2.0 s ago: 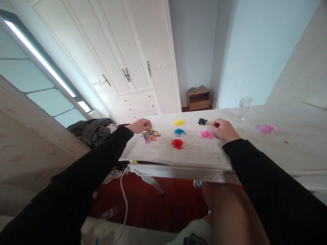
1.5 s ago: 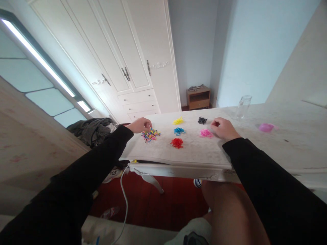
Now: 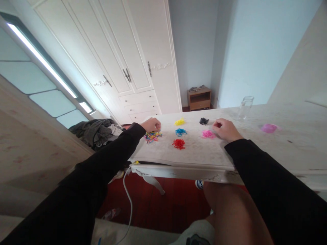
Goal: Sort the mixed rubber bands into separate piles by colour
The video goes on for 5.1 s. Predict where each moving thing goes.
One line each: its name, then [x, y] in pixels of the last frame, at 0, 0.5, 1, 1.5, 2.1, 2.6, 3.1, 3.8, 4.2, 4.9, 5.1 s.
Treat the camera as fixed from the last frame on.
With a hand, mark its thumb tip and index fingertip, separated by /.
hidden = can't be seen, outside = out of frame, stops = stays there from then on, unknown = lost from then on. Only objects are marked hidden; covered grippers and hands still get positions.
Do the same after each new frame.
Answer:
black rubber band: hidden hidden [157, 126] [185, 117] [190, 119] [207, 113] hidden hidden hidden hidden hidden
blue rubber band: hidden hidden hidden hidden hidden [185, 119] [183, 124] [181, 123] [182, 127] hidden hidden
left hand: [158, 131]/[158, 131] [156, 131]/[156, 131] [158, 128]/[157, 127] [188, 117]/[184, 117] [190, 121]/[188, 121] [186, 119]/[185, 120] [184, 123]/[182, 125] [183, 123]/[181, 124] [183, 127]/[181, 126] [180, 118]/[179, 119] [178, 118]/[177, 118]
right hand: [214, 128]/[215, 129] [214, 128]/[216, 129] [214, 128]/[215, 129] [213, 124]/[216, 128] [193, 121]/[193, 120] [209, 115]/[210, 116] [210, 116]/[210, 117] [210, 117]/[211, 118] stops

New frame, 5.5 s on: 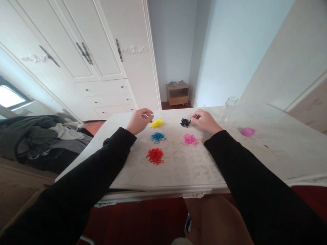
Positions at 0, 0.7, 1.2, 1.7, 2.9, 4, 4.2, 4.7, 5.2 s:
left hand: [154, 117]/[153, 116] [139, 101]/[138, 100] [118, 139]/[119, 138] [119, 137]/[118, 138] [122, 134]/[125, 132] [123, 133]/[124, 131] [120, 135]/[123, 133] [123, 133]/[125, 131] [113, 136]/[118, 137]
right hand: [192, 119]/[193, 121] [195, 116]/[196, 119] [196, 118]/[200, 122] [198, 119]/[201, 123] stops

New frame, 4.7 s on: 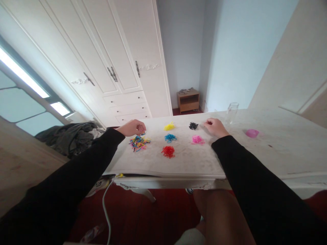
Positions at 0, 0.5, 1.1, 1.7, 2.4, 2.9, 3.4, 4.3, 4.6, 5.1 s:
black rubber band: hidden hidden hidden hidden [137, 132] [174, 124] [177, 128] [193, 124] hidden hidden
left hand: [144, 134]/[144, 132] [136, 136]/[139, 137] [139, 135]/[140, 135] [124, 138]/[129, 138] [138, 135]/[138, 132] [174, 124]/[171, 121] [178, 127]/[175, 124] [179, 130]/[177, 126] stops
right hand: [204, 124]/[207, 128] [203, 124]/[207, 128] [204, 124]/[207, 128] [203, 124]/[206, 128] [203, 125]/[206, 129] [203, 124]/[207, 128] [183, 129]/[185, 130] [194, 123]/[195, 124] [185, 126]/[186, 127] [182, 130]/[182, 132]

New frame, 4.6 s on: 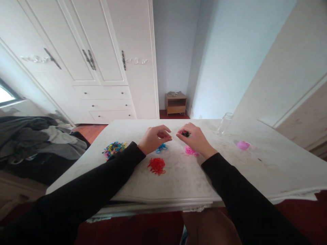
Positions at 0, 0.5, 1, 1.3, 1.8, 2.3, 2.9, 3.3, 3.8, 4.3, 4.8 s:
yellow rubber band: [171, 139] [173, 140] [156, 129] hidden hidden hidden hidden hidden hidden hidden hidden
pink rubber band: hidden hidden hidden hidden [173, 136] [172, 140] [173, 137] [172, 138] [183, 133] stops
left hand: [173, 139]/[171, 134] [174, 141]/[171, 136] [158, 129]/[156, 127] [156, 131]/[155, 128] [171, 138]/[169, 133] [174, 142]/[172, 139] [173, 140]/[172, 137] [172, 139]/[172, 136] [170, 138]/[168, 132] stops
right hand: [178, 134]/[180, 135] [176, 139]/[175, 141] [178, 136]/[177, 136] [179, 137]/[179, 139] [174, 138]/[175, 140] [173, 140]/[174, 143] [176, 138]/[177, 142] [174, 140]/[174, 141] [184, 133]/[185, 137] stops

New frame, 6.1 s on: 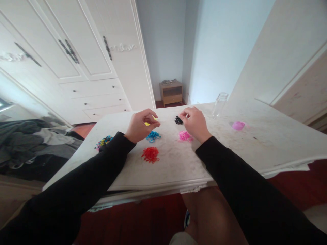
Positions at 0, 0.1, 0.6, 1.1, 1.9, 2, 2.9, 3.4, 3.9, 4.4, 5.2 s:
pink rubber band: [180, 116] [187, 110] [185, 113] [186, 128] hidden hidden hidden hidden hidden hidden hidden
left hand: [162, 124]/[156, 119] [159, 123]/[154, 118] [160, 127]/[156, 121] [160, 128]/[157, 122] [158, 125]/[158, 122] [156, 118]/[156, 116] [107, 140]/[106, 139] [105, 139]/[103, 137] [109, 139]/[107, 137] [107, 134]/[105, 134] [122, 132]/[123, 133]
right hand: [183, 115]/[182, 118] [187, 112]/[187, 116] [185, 115]/[186, 117] [187, 128]/[187, 129] [189, 117]/[191, 122] [190, 118]/[192, 122] [193, 117]/[195, 119] [193, 118]/[195, 121] [193, 119]/[196, 123] stops

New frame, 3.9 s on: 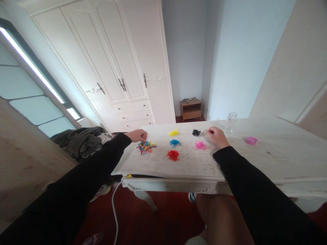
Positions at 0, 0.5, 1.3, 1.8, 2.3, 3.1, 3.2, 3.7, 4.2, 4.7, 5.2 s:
black rubber band: hidden hidden hidden hidden hidden hidden hidden [152, 136] [160, 133] [173, 127] [181, 132]
left hand: [146, 142]/[144, 141] [145, 139]/[143, 139] [154, 138]/[154, 139] [157, 140]/[155, 140] [160, 141]/[157, 141] [155, 144]/[153, 141] [155, 144]/[153, 141] [151, 140]/[152, 137] [161, 135]/[160, 133] [174, 129]/[172, 127] [181, 132]/[182, 130]
right hand: [207, 132]/[210, 136] [207, 132]/[210, 136] [207, 133]/[209, 137] [206, 134]/[209, 137] [206, 134]/[209, 137] [206, 134]/[209, 138] [206, 134]/[209, 138] [206, 134]/[209, 138] [206, 135]/[209, 138] [206, 134]/[209, 138] [194, 132]/[197, 135]

